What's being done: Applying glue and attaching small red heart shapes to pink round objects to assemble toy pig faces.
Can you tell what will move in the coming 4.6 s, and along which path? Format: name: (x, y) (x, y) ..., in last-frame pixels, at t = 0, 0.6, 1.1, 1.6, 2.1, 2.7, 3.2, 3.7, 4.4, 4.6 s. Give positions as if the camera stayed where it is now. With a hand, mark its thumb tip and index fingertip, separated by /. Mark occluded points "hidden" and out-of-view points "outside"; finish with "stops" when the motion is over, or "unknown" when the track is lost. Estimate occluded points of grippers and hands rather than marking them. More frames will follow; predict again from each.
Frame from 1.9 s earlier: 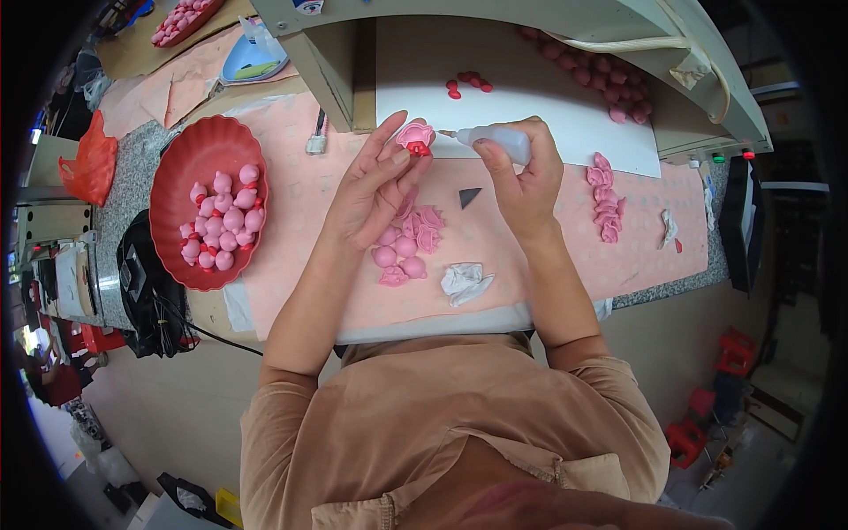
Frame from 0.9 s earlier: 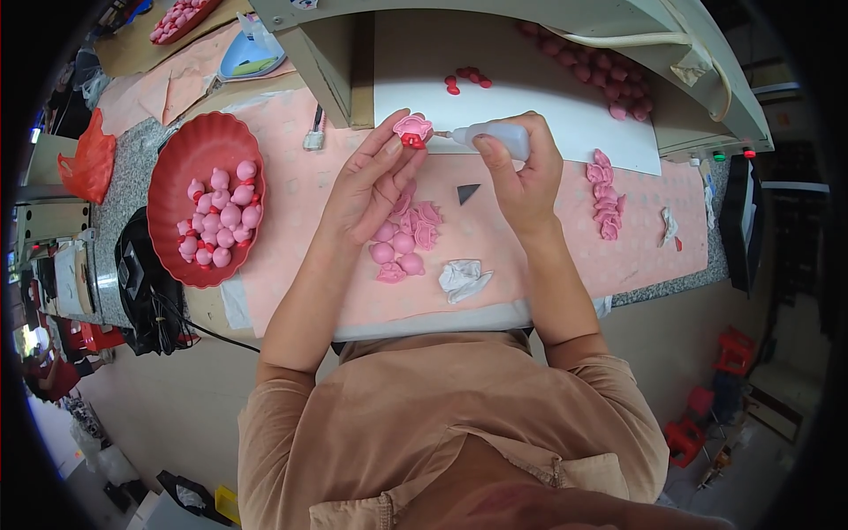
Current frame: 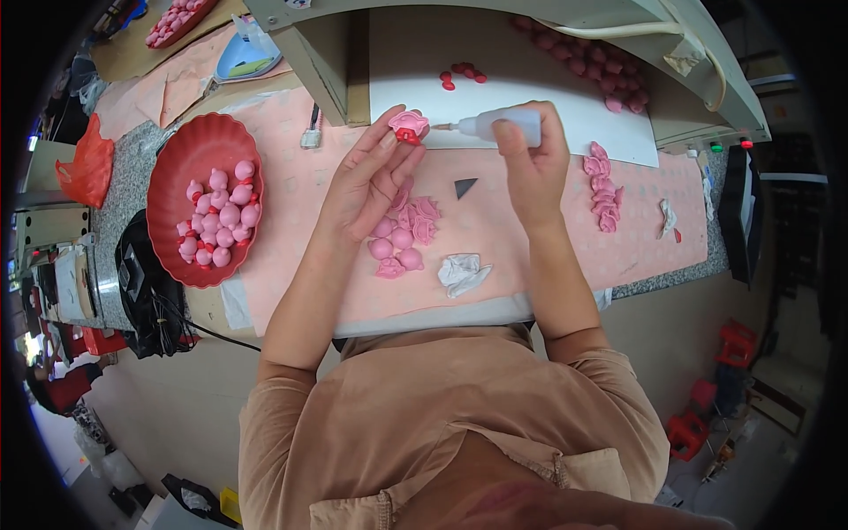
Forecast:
translucent glue bottle with needle tip: (505, 127) (628, 241) (574, 217) (572, 212) (567, 222) (485, 153) (466, 151) (469, 153) (435, 155) (442, 170)
pink toy half with red feet: (408, 127) (385, 126) (390, 131) (402, 133) (410, 141) (414, 140) (416, 143) (413, 142) (404, 139) (411, 155)
pink toy half shell: hidden hidden (549, 196) (554, 202) (558, 208) (438, 141) (423, 140) (420, 138) (406, 137) (414, 154)
left hand: (385, 134)/(399, 110) (358, 136)/(383, 118) (365, 138)/(389, 119) (374, 139)/(397, 127) (384, 140)/(409, 136) (390, 137)/(415, 130) (393, 137)/(421, 130) (403, 146)/(414, 121) (385, 152)/(390, 125) (397, 165)/(400, 147)
right hand: (489, 126)/(501, 121) (612, 228)/(624, 223) (563, 214)/(566, 196) (561, 211)/(570, 201) (557, 221)/(564, 199) (446, 159)/(443, 125) (427, 159)/(421, 126) (428, 157)/(426, 128) (423, 144)/(414, 116) (434, 156)/(426, 132)

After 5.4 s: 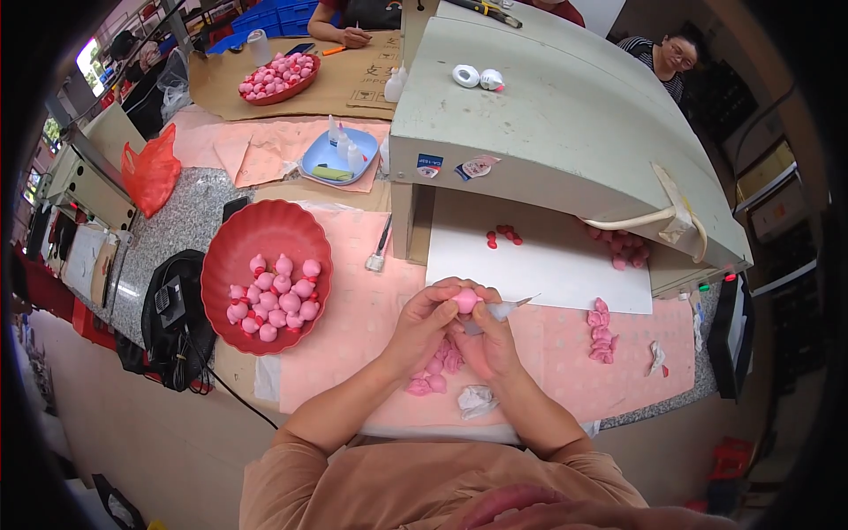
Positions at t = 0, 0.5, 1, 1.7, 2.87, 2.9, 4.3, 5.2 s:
translucent glue bottle with needle tip: (488, 315) (492, 313) (493, 305) (490, 310) (496, 297) (496, 297) (486, 312) (495, 296)
pink toy half with red feet: (464, 301) (455, 296) (460, 289) (464, 293) (456, 289) (457, 289) (447, 296) (453, 295)
pink toy half shell: (466, 301) (460, 295) (467, 291) (470, 296) (463, 287) (463, 288) (450, 290) (455, 289)
left hand: (449, 304)/(456, 289) (450, 297)/(454, 285) (457, 303)/(454, 276) (463, 308)/(455, 286) (442, 286)/(451, 276) (442, 286)/(451, 277) (434, 286)/(441, 279) (445, 295)/(447, 281)
right hand: (481, 305)/(480, 290) (470, 308)/(471, 290) (466, 300)/(466, 273) (473, 307)/(468, 282) (472, 289)/(463, 278) (472, 290)/(463, 278) (457, 305)/(459, 288) (468, 296)/(464, 283)

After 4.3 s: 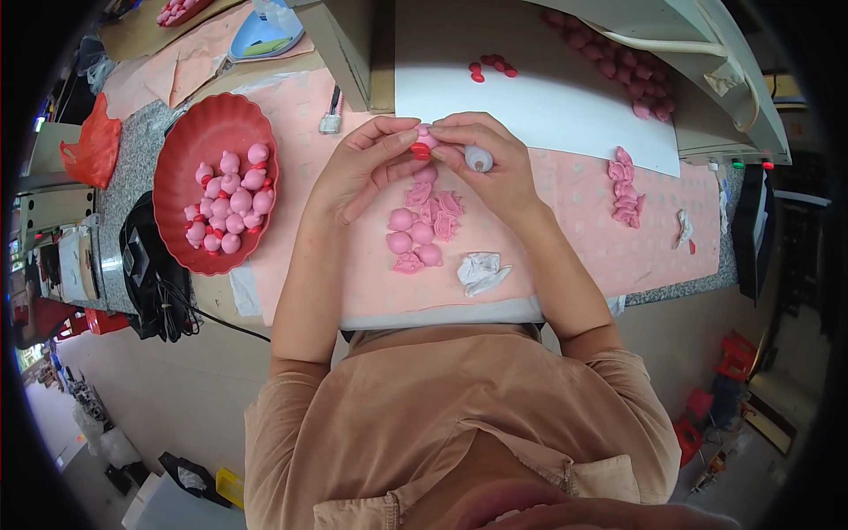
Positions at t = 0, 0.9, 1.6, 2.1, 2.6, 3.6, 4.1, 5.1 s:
translucent glue bottle with needle tip: (478, 158) (488, 137) (489, 140) (491, 146) (496, 135) (488, 134) stops
pink toy half with red feet: (423, 143) (434, 140) (437, 146) (437, 147) (438, 128) stops
left hand: (404, 133)/(414, 123) (420, 142)/(421, 125) (425, 150)/(423, 134) (426, 155)/(425, 138) (427, 138)/(425, 115) (422, 134)/(424, 117) stops
right hand: (438, 152)/(437, 130) (450, 139)/(444, 124) (450, 147)/(444, 134) (450, 149)/(448, 138) (455, 132)/(449, 116) (454, 132)/(444, 120) stops

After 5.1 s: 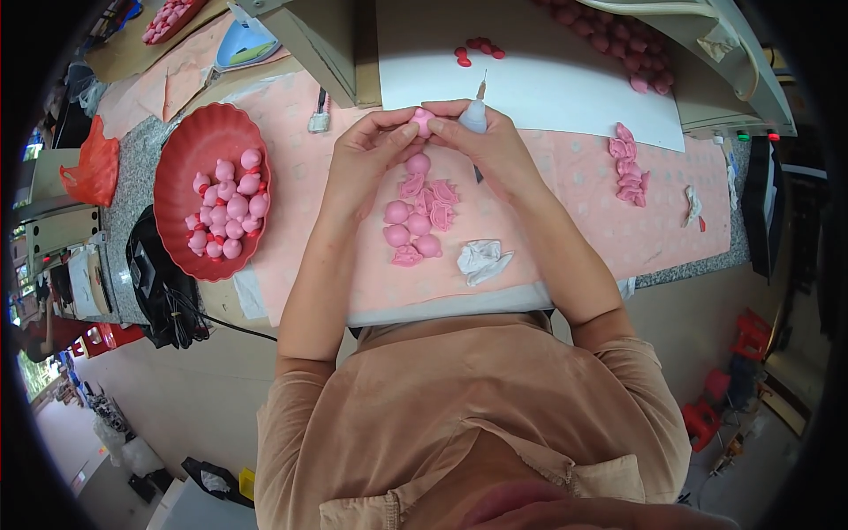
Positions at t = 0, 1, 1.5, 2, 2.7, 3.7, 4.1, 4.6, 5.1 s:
translucent glue bottle with needle tip: (473, 119) (472, 120) (472, 118) (477, 127) (477, 144) (536, 57) (547, 98) (517, 128) (472, 131)
pink toy half with red feet: (421, 122) (422, 122) (423, 121) (425, 111) hidden (233, 159) stops
pink toy half shell: (423, 121) (423, 122) (426, 122) (426, 115) hidden (233, 158) stops
small red toy feet piece: (494, 52) (494, 52) (494, 52) (494, 52) (494, 52) (512, 77) (518, 87) (481, 120) (430, 126)
pink toy half shell: (417, 164) (417, 164) (417, 164) (417, 164) (417, 164) (417, 164) (423, 155) (413, 160) (394, 119)
left hand: (410, 126)/(414, 112) (412, 129)/(414, 116) (413, 127)/(415, 116) (428, 132)/(415, 103) (196, 256)/(178, 240) (326, 377)/(336, 364) (419, 159)/(425, 140) (418, 172)/(422, 148) (388, 123)/(385, 99)
right hand: (437, 122)/(429, 111) (435, 125)/(427, 112) (434, 120)/(428, 113) (436, 128)/(438, 94) (437, 141)/(431, 116) (521, 66)/(526, 50) (528, 83)/(510, 71) (495, 119)/(479, 103) (437, 123)/(431, 109)

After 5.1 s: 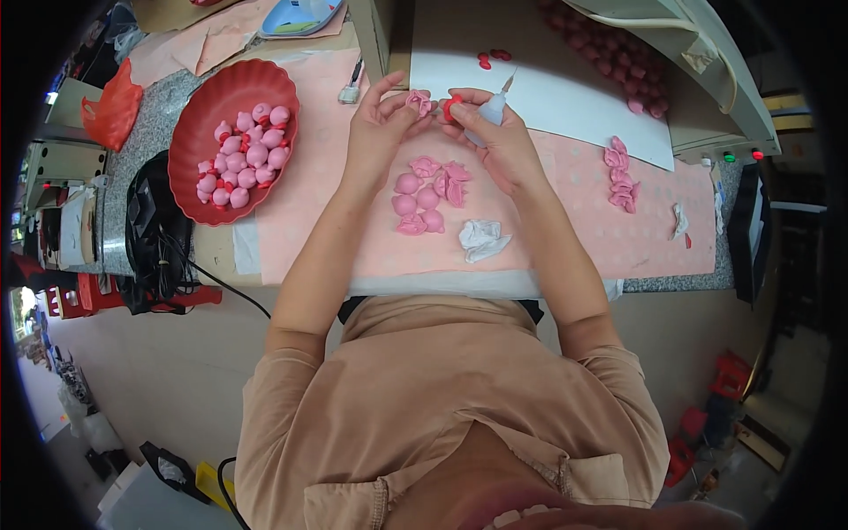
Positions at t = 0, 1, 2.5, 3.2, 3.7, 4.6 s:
translucent glue bottle with needle tip: (486, 119) (488, 121) (480, 134) (474, 135) (471, 138) (520, 113)
small red toy feet piece: (452, 109) (440, 114) (451, 122) (449, 120) (445, 110) (431, 117)
pink toy half shell: (419, 102) (434, 113) (442, 125) (435, 125) (432, 106) (441, 124)
left hand: (413, 104)/(413, 84) (436, 116)/(425, 114) (441, 124)/(435, 136) (437, 121)/(430, 136) (439, 123)/(437, 90) (413, 108)/(446, 113)
right hand: (459, 106)/(453, 97) (453, 115)/(446, 108) (452, 132)/(443, 129) (448, 131)/(436, 127) (460, 118)/(441, 125) (508, 110)/(518, 107)

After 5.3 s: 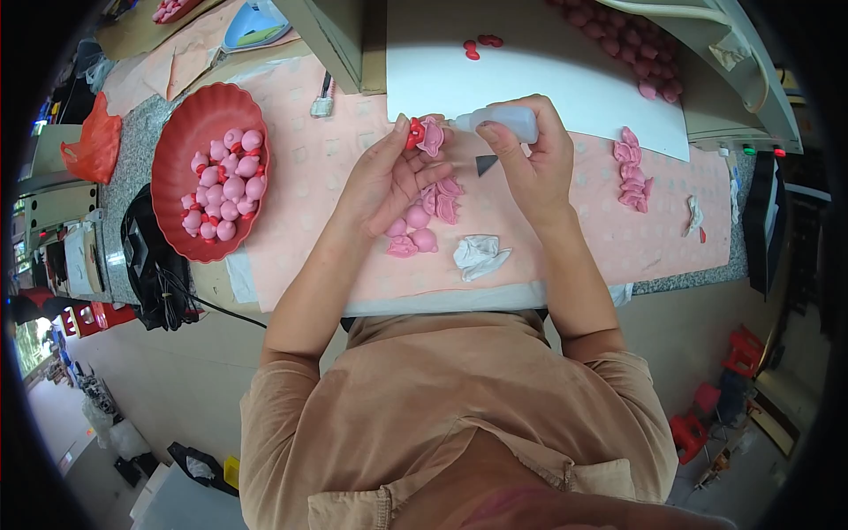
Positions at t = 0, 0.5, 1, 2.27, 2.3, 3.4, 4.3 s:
small red toy feet piece: (415, 134) (415, 134) (418, 134) (416, 135) (416, 135) (438, 135) hidden
left hand: (397, 118)/(438, 124) (398, 118)/(439, 126) (399, 119)/(439, 128) (398, 120)/(435, 122) (398, 120)/(435, 122) (425, 141)/(428, 103) unknown

